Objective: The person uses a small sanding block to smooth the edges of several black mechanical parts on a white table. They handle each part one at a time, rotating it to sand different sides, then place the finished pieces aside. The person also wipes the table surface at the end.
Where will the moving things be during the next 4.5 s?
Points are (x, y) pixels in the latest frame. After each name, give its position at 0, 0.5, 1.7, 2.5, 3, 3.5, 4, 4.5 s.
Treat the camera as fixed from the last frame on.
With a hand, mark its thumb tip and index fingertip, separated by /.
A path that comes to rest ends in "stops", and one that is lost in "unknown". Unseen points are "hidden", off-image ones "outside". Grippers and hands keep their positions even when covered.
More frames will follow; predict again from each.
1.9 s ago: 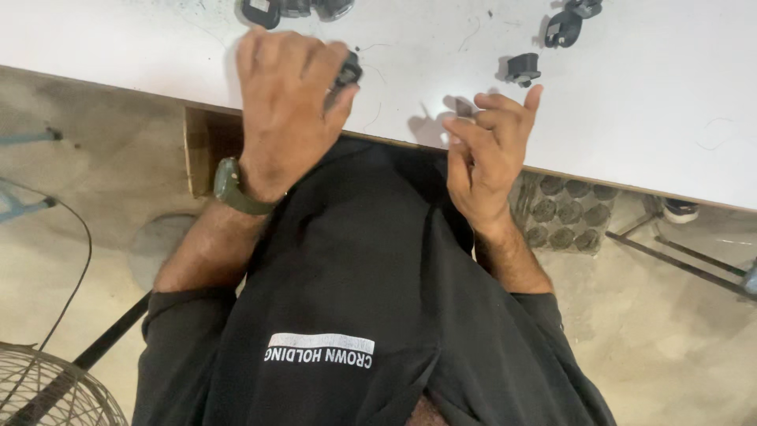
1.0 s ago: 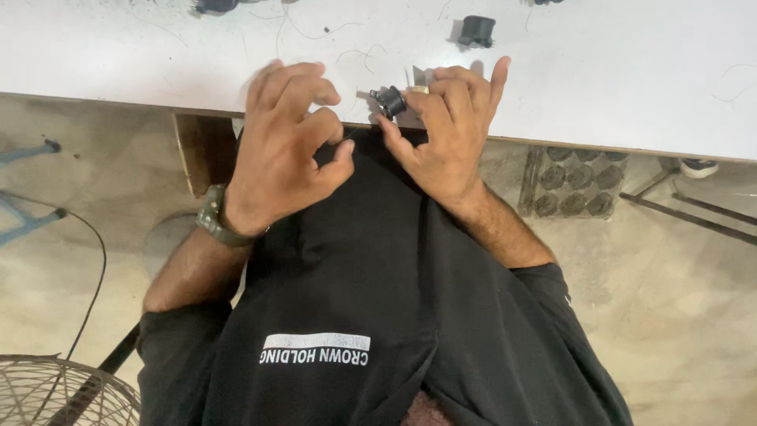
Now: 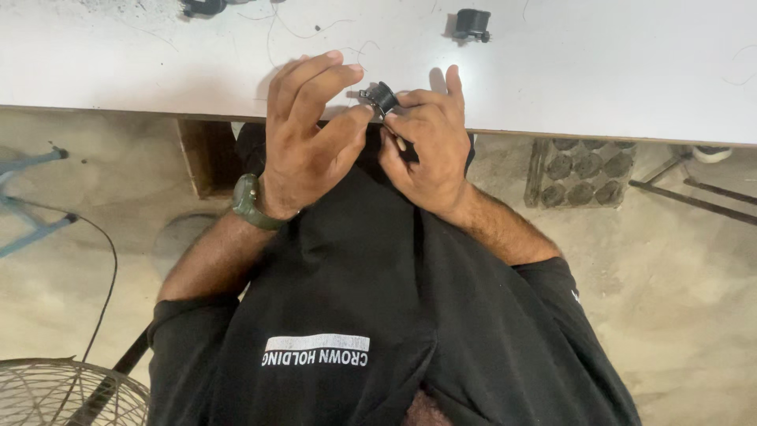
small blade-like sanding tool with taped grip: (399, 140) (395, 145) (415, 86) (399, 83) (400, 136) (409, 146) (445, 91) (397, 74)
small black plastic part: (380, 97) (378, 101) (384, 95) (377, 109) (385, 104) (390, 103) (455, 34) (455, 34)
left hand: (362, 120)/(360, 118) (363, 115)/(358, 115) (358, 101)/(352, 83) (361, 116)/(356, 112) (366, 120)/(353, 116) (372, 123)/(361, 119) (307, 15)/outside (372, 116)/(369, 119)
right hand: (388, 130)/(392, 123) (384, 133)/(388, 127) (392, 117)/(401, 83) (381, 126)/(386, 95) (397, 138)/(406, 132) (400, 133)/(399, 133) (449, 110)/(437, 103) (384, 118)/(391, 91)

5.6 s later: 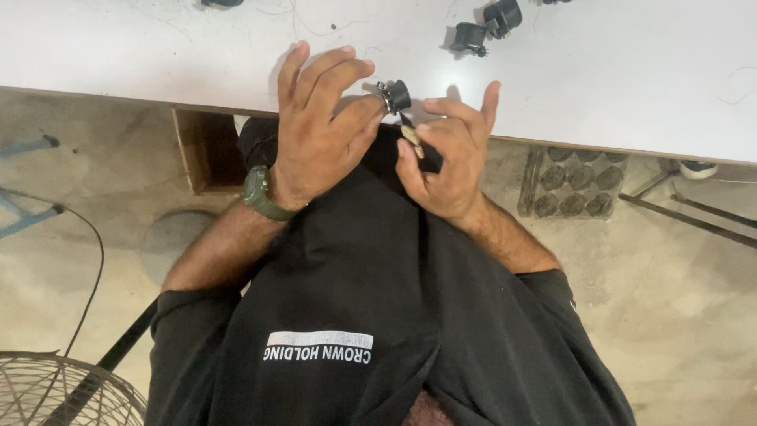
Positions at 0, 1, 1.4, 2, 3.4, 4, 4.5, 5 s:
small blade-like sanding tool with taped grip: (410, 135) (403, 140) (406, 142) hidden (420, 104) (412, 142) (443, 89) (410, 73)
small black plastic part: (396, 96) (390, 94) (392, 93) (384, 83) (389, 95) (396, 98) (445, 26) (445, 26)
small black plastic part: outside outside outside outside hidden hidden hidden (378, 93)
left hand: (376, 114)/(374, 105) (374, 106)/(367, 102) (373, 106)/(373, 101) (359, 92)/(360, 68) (365, 108)/(353, 102) (375, 114)/(366, 109) unknown
right hand: (406, 135)/(420, 127) (395, 131)/(400, 126) (396, 125)/(397, 127) (389, 111)/(404, 76) (398, 124)/(404, 109) (399, 126)/(402, 124) (442, 110)/(435, 100) (382, 115)/(395, 84)

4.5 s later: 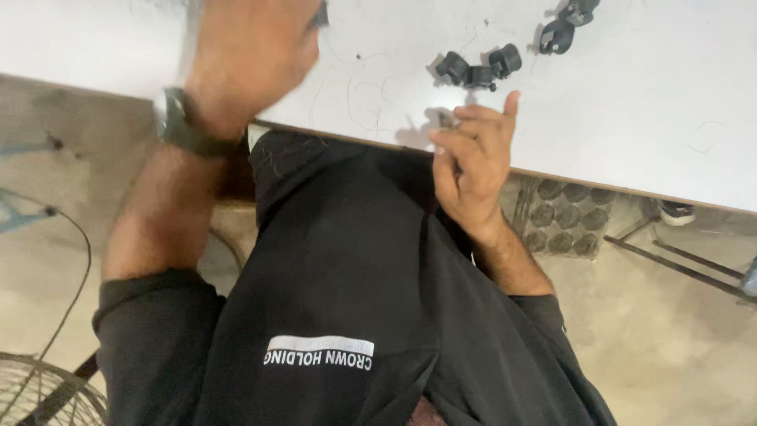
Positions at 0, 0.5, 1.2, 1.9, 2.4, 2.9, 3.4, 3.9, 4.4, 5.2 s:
small blade-like sanding tool with taped grip: (446, 123) (416, 107) (416, 131) (424, 128) (405, 163) (405, 168) (391, 158) (407, 131) (424, 103) (406, 110)
small black plastic part: hidden (385, 123) (391, 142) (391, 125) (393, 123) (391, 125) (389, 124) (391, 122) (393, 117) (382, 130)
right hand: (444, 142)/(438, 132) (388, 142)/(403, 116) (388, 153)/(406, 136) (401, 148)/(414, 131) (393, 150)/(399, 145) (391, 150)/(395, 148) (391, 159)/(395, 161) (391, 145)/(389, 148) (407, 136)/(409, 108) (384, 147)/(396, 122)

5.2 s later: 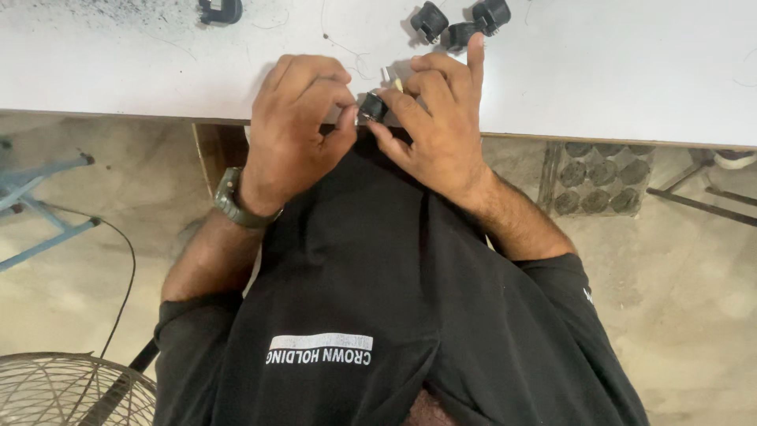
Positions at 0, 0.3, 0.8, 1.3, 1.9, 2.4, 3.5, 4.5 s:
small blade-like sanding tool with taped grip: (395, 83) (410, 89) (411, 145) (433, 132) (423, 75) (435, 6) (414, 79) (423, 73)
small black plastic part: (371, 108) (376, 105) (395, 105) (415, 93) (443, 13) hidden hidden hidden
small black plastic part: (219, 9) (219, 9) (219, 9) (219, 9) (219, 9) (219, 9) (391, 101) (378, 96)
left hand: (351, 111)/(345, 105) (357, 115)/(347, 113) (374, 121)/(364, 120) (396, 110)/(387, 108) (321, 15)/(315, 15) (318, 125)/(310, 105) (371, 116)/(378, 107) (361, 119)/(359, 107)
right hand: (378, 126)/(385, 97) (392, 123)/(396, 104) (398, 130)/(399, 129) (421, 117)/(425, 114) (447, 69)/(448, 64) (432, 14)/outside (391, 121)/(407, 95) (386, 121)/(407, 95)

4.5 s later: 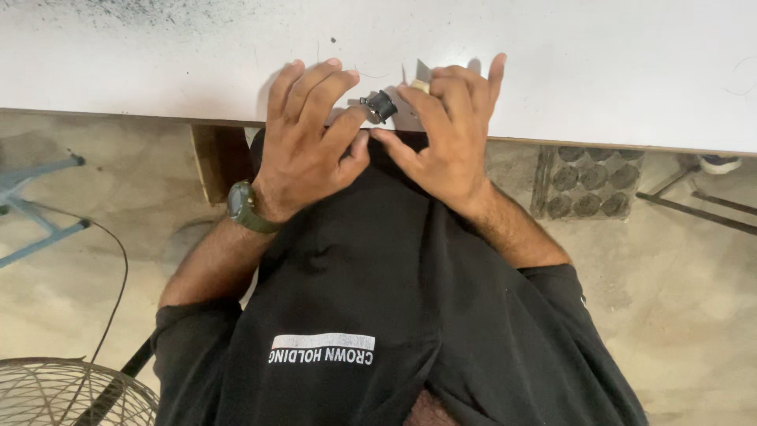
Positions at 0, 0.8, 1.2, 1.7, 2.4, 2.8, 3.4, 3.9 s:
small blade-like sanding tool with taped grip: (421, 82) (401, 150) (398, 149) (398, 155) (404, 118) (403, 87) (396, 92) (413, 112)
left hand: (360, 128)/(357, 116) (365, 127)/(369, 124) (366, 121)/(361, 118) (364, 120)/(362, 119) (353, 114)/(342, 106) (356, 107)/(348, 108) (357, 117)/(352, 111) (360, 120)/(347, 119)
right hand: (384, 129)/(406, 104) (388, 133)/(392, 131) (389, 134)/(391, 133) (391, 131)/(389, 136) (395, 123)/(388, 118) (381, 123)/(388, 93) (382, 129)/(390, 108) (397, 128)/(402, 118)

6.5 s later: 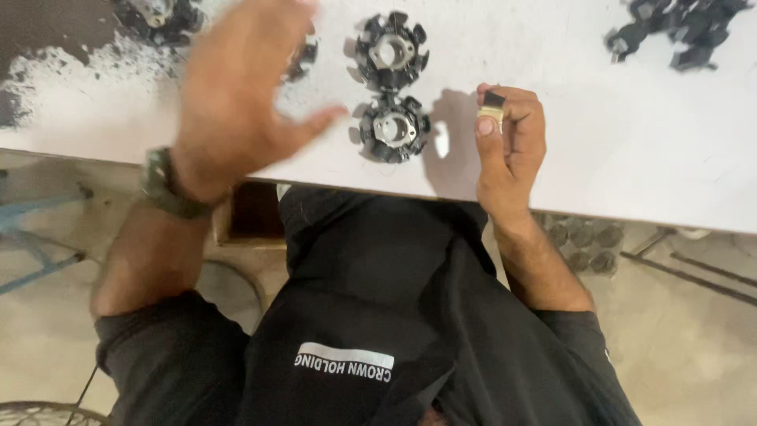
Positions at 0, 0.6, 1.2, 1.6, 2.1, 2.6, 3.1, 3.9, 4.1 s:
small blade-like sanding tool with taped grip: (491, 111) (483, 161) (459, 189) (458, 168) (453, 192) (453, 188) (455, 186) (467, 185) (465, 180)
round black stator with metal hub: (393, 128) (427, 164) (427, 177) (426, 166) (426, 167) (423, 166) (425, 163) stops
left hand: (364, 154)/(354, 60) (399, 196)/(462, 145) (430, 198)/(432, 184) (423, 171)/(420, 160) (421, 171)/(421, 165) (422, 170)/(417, 168) (418, 169)/(413, 169) (414, 162)/(408, 156) (420, 161)/(413, 148)
right hand: (483, 122)/(484, 117) (474, 174)/(496, 157) (452, 186)/(469, 178) (449, 169)/(464, 162) (444, 183)/(453, 177) (444, 182)/(455, 174) (445, 181)/(457, 172) (458, 177)/(470, 172) (456, 173)/(467, 166)

